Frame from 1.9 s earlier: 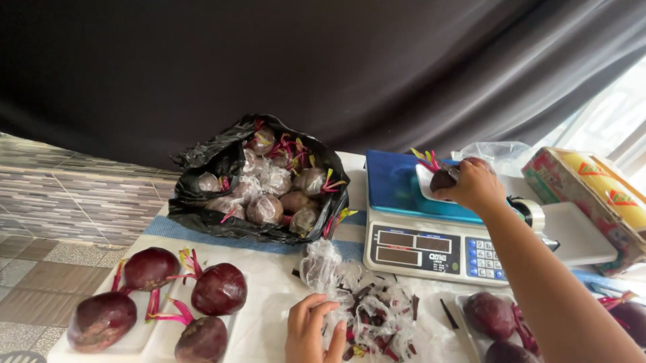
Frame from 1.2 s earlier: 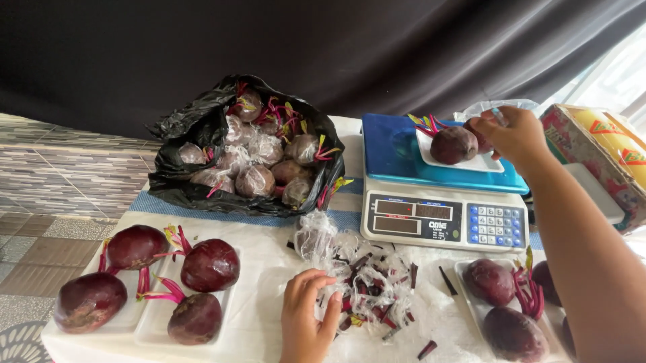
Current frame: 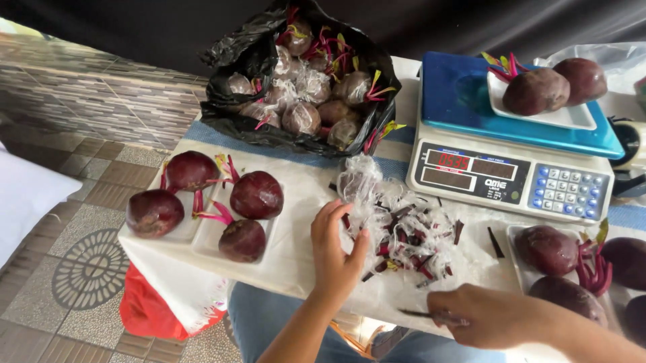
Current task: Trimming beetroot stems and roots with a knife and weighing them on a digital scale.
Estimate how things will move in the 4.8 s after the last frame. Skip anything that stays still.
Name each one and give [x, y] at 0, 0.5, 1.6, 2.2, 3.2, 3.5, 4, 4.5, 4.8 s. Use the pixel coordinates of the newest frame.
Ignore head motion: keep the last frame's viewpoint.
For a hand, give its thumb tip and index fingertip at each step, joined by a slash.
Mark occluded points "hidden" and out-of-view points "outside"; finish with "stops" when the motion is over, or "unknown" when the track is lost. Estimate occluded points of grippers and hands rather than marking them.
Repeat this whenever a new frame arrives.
dark beetroot with pink and yellow-green stems: [536, 92] [536, 92] [536, 92] [547, 100] [310, 289] [315, 286] [305, 280] [306, 276] [301, 276]
large beetroot with pink stems: [579, 81] [579, 81] [579, 81] [585, 87] [366, 269] [365, 261] [391, 272] [407, 257] [407, 263]
white foam tray: [545, 113] [545, 113] [545, 113] [563, 120] [331, 325] [325, 313] stops
utility knife with clear and green handle: [436, 317] [480, 247] [479, 277] stops
left hand: [365, 231]/[354, 207] [435, 275]/[432, 253] [477, 143]/[467, 134] [571, 94]/[500, 94] [303, 302]/[277, 266] [345, 306]/[299, 264] [314, 307]/[302, 253] [326, 308]/[302, 253] [314, 304]/[302, 249]
right hand: [457, 317]/[441, 321] [467, 252]/[454, 235] [616, 65]/[626, 64] [601, 76]/[610, 74] [370, 305]/[385, 249] [353, 293]/[374, 235] [404, 298]/[393, 260] [413, 300]/[422, 232] [413, 304]/[417, 239]

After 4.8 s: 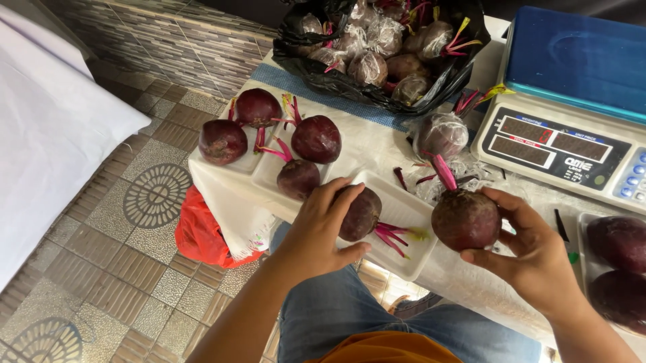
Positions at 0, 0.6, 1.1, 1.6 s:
dark beetroot with pink and yellow-green stems: [357, 213] [360, 203] [360, 203] [365, 194]
large beetroot with pink stems: [465, 220] [412, 231] [415, 237] [375, 255]
left hand: [365, 241]/[362, 188] [340, 227]/[319, 194] [346, 244]/[331, 216] [335, 221]/[325, 199]
right hand: [466, 258]/[482, 196] [405, 256]/[420, 198] [454, 257]/[447, 237] [432, 278]/[431, 245]

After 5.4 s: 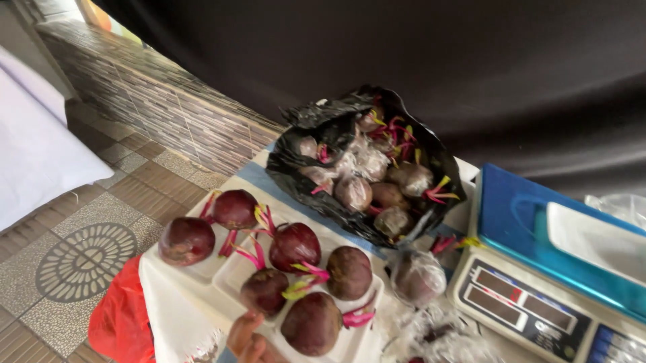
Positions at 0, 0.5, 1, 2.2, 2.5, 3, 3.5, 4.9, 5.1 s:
small beetroot with pink stems: [412, 179] [408, 181] [413, 170] outside outside outside outside outside outside
piece of clear plastic wrap: [412, 179] [408, 181] [413, 170] outside outside outside outside outside outside
left hand: [257, 350]/[255, 341] [264, 310]/[277, 310] [303, 337]/[268, 316] outside outside/[381, 353] outside outside outside outside

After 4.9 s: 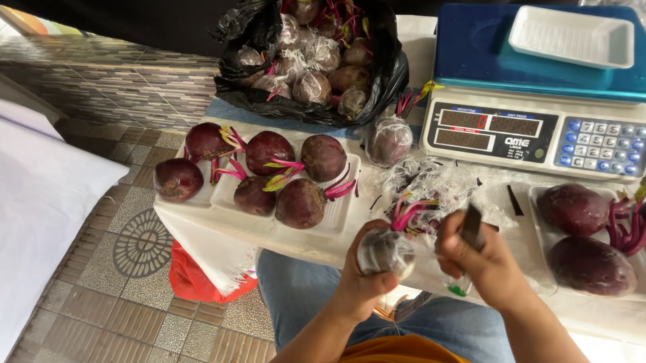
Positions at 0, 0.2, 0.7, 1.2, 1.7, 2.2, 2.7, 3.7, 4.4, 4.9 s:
utility knife with clear and green handle: [465, 247] [456, 255] [472, 279] [484, 272] [484, 271] [477, 270] [485, 274] [496, 266] [526, 246] [507, 228]
small beetroot with pink stems: [386, 253] [384, 250] [389, 249] [407, 262] [409, 253] [414, 261] [419, 243] [422, 252] [438, 274] [377, 245]
piece of clear plastic wrap: [388, 252] [388, 249] [406, 251] [422, 261] [423, 254] [422, 259] [431, 241] [445, 246] [483, 247] hidden
left hand: [399, 279]/[395, 233] [396, 278]/[386, 224] [413, 276]/[385, 223] [386, 278]/[418, 230] [379, 261]/[435, 235] [427, 307]/[421, 232] [418, 283]/[414, 221] [425, 287]/[425, 220] [443, 316]/[447, 238] [385, 280]/[388, 219]
right hand: [444, 242]/[451, 248] [419, 264]/[419, 250] [452, 283]/[452, 294] [449, 289]/[473, 283] [454, 277]/[470, 275] [442, 285]/[475, 292] [451, 274]/[470, 291] [503, 223]/[495, 225] [541, 197]/[546, 208] unknown

